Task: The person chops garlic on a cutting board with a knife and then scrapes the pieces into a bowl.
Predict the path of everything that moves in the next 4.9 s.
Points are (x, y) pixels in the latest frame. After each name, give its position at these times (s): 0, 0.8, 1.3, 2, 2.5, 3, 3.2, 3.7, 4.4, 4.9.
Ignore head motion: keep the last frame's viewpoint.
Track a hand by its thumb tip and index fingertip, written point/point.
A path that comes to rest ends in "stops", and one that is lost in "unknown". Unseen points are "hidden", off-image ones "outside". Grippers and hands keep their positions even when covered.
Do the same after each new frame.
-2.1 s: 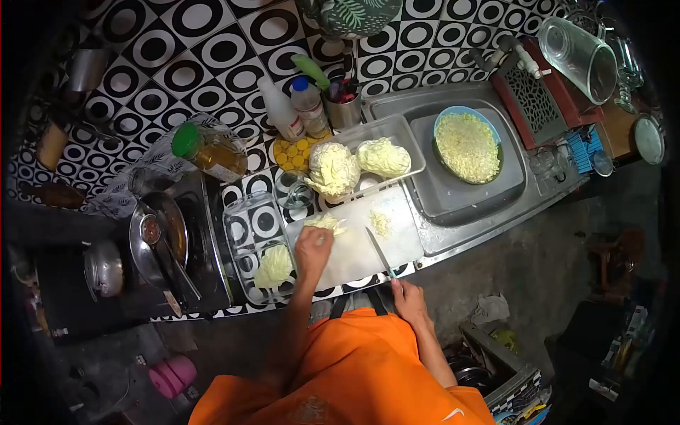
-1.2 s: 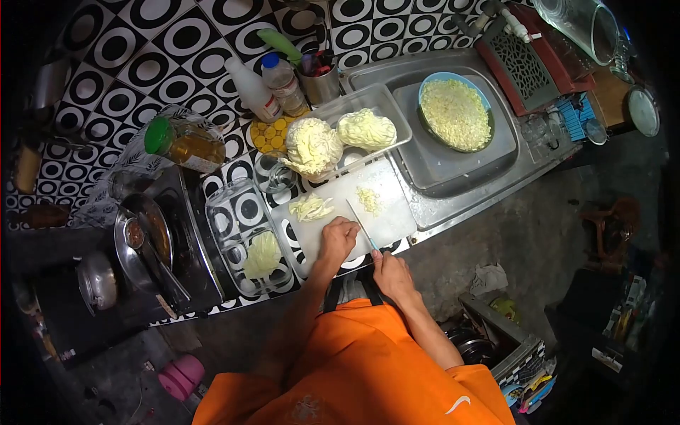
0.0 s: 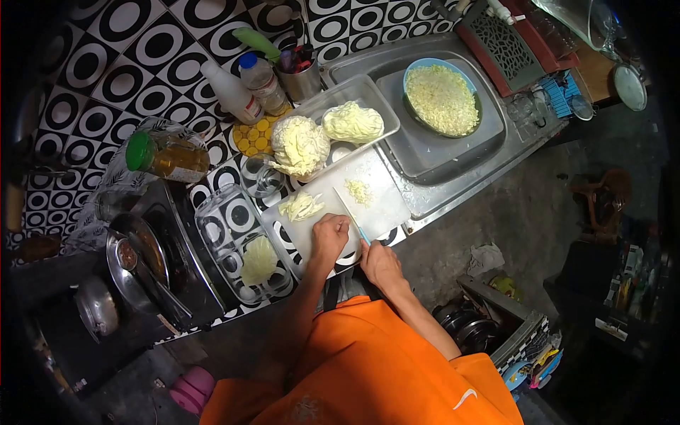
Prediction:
knife with blue handle: (352, 218) (350, 212) (351, 217) (349, 217) (350, 220) (359, 226) (362, 241) (366, 225) (364, 221) (377, 232)
thin cabbage strip: hidden hidden hidden hidden hidden hidden hidden (330, 213) (348, 221) (341, 229)
left hand: (345, 222)/(346, 219) (345, 224)/(349, 220) (344, 224)/(347, 220) (343, 224)/(346, 221) (344, 224)/(346, 220) (330, 225)/(330, 214) (313, 215)/(308, 205) (333, 220)/(332, 216) (343, 226)/(341, 222) (335, 227)/(330, 222)
right hand: (363, 242)/(373, 254) (361, 234)/(368, 246) (361, 244)/(369, 256) (359, 244)/(366, 255) (357, 245)/(364, 257) (374, 251)/(382, 262) (376, 267)/(386, 274) (375, 252)/(382, 259) (379, 248)/(382, 261) (394, 244)/(390, 271)

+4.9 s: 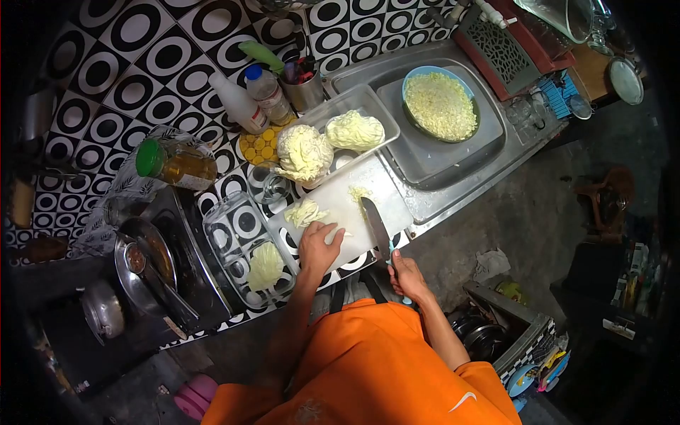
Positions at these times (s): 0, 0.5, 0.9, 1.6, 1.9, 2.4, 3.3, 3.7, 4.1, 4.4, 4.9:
knife with blue handle: (380, 236) (394, 239) (385, 232) (365, 230) (363, 231) (360, 226) (356, 227) (352, 221) stops
left hand: (340, 232)/(335, 227) (361, 207)/(361, 207) (347, 199)/(363, 208) (350, 234)/(349, 232) stops
right hand: (396, 248)/(394, 274) (409, 256)/(404, 281) (397, 254)/(397, 270) (379, 251)/(383, 265) (376, 253)/(382, 264) (371, 250)/(379, 263) (366, 252)/(376, 264) (363, 245)/(373, 257) (361, 242)/(370, 254) (362, 246)/(371, 258) (360, 239)/(367, 251)

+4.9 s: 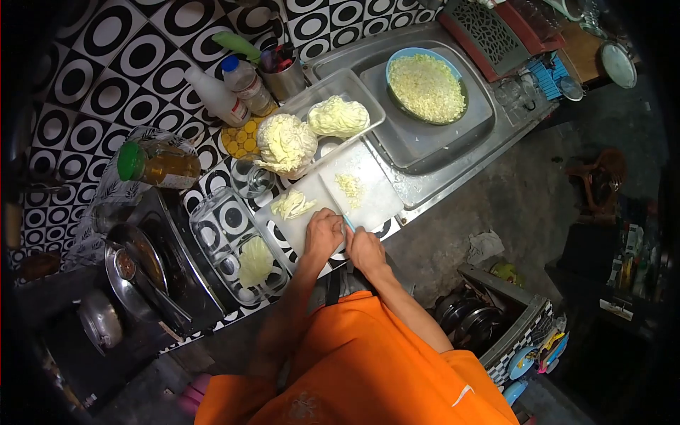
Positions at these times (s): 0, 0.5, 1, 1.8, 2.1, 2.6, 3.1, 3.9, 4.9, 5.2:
right hand: (349, 228)/(358, 240) (349, 228)/(358, 243) (348, 230)/(356, 243) (348, 234)/(356, 245) (351, 242)/(361, 254) (352, 243)/(362, 258) (350, 244)/(360, 259) (345, 229)/(352, 242) (345, 230)/(354, 243) (347, 240)/(356, 250)

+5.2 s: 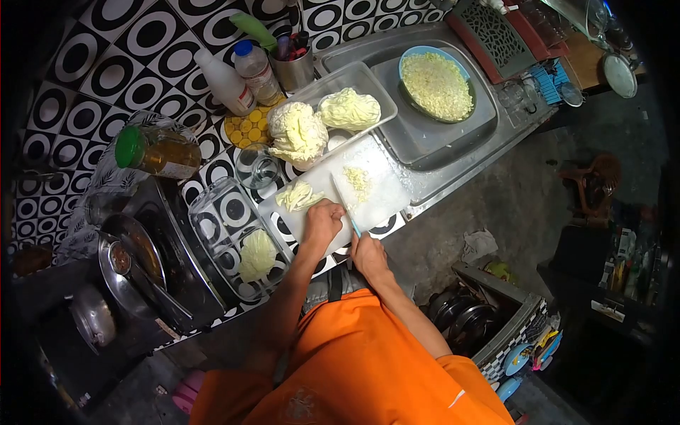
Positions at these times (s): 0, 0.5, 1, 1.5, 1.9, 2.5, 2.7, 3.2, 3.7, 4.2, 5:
knife with blue handle: (346, 208) (348, 209) (346, 201) (344, 196) (347, 197) (348, 199) (345, 205) (346, 209) (347, 208) (355, 233) (361, 213)
left hand: (336, 212)/(341, 210) (339, 213)/(341, 210) (340, 214)/(342, 211) (341, 214)/(344, 211) (340, 213)/(343, 211) (340, 212)/(343, 209) (340, 213)/(342, 211) (339, 213)/(342, 211) (342, 213)/(342, 210) (316, 208)/(315, 198) (317, 215)/(316, 210)
right hand: (353, 235)/(361, 245) (357, 235)/(364, 247) (354, 229)/(360, 239) (351, 219)/(358, 233) (353, 224)/(358, 237) (353, 223)/(358, 237) (351, 231)/(358, 243) (354, 234)/(359, 247) (354, 235)/(360, 245) (374, 253)/(381, 261) (374, 235)/(380, 245)

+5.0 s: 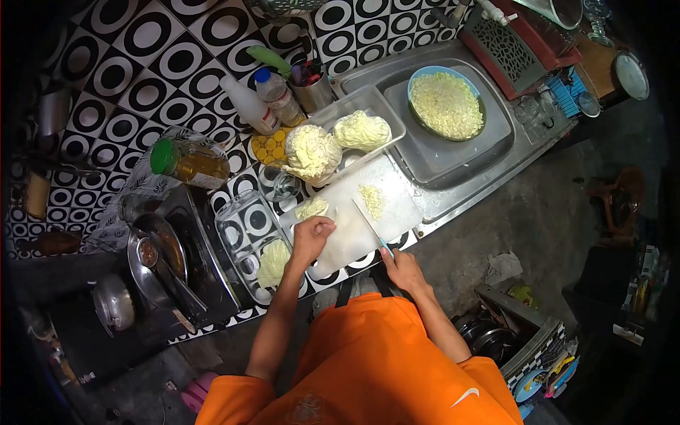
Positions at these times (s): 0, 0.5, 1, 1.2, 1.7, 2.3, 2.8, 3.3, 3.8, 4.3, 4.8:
knife with blue handle: (373, 228) (372, 227) (371, 222) (372, 225) (368, 217) (366, 211) (368, 217) stops
pale cabbage piece: (328, 222) (347, 223) (358, 219) stops
left hand: (330, 228)/(330, 224) (348, 228)/(344, 220) (359, 222)/(361, 218) (358, 221)/(361, 217) (358, 222)/(361, 217) (358, 221)/(361, 217) (356, 220)/(358, 217) stops
right hand: (384, 250)/(391, 261) (385, 250)/(390, 258) (387, 264)/(379, 226) (384, 265)/(376, 230) (377, 256)/(373, 219) (376, 250)/(369, 212) (372, 260)/(373, 217) stops

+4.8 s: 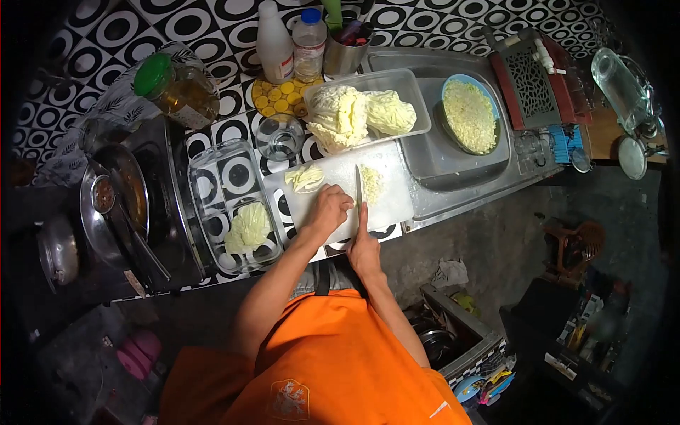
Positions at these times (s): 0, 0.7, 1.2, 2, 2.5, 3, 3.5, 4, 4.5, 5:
knife with blue handle: (361, 200) (362, 198) (362, 204) (361, 195) (362, 200) (360, 201) (358, 205) (361, 201) (355, 209) (385, 198)
left hand: (347, 205)/(351, 203) (348, 205)/(351, 204) (347, 208)/(353, 205) (347, 207)/(350, 205) (346, 210)/(351, 205) (345, 206)/(349, 205) (345, 206)/(350, 204) (343, 204)/(347, 197) (320, 198)/(319, 191) (334, 207)/(339, 198)
right hand: (354, 243)/(368, 204) (359, 242)/(370, 202) (355, 247)/(368, 207) (358, 239)/(367, 196) (355, 247)/(369, 202) (355, 248)/(368, 203) (356, 248)/(365, 207) (362, 238)/(371, 202) (366, 244)/(367, 213) (405, 224)/(398, 202)

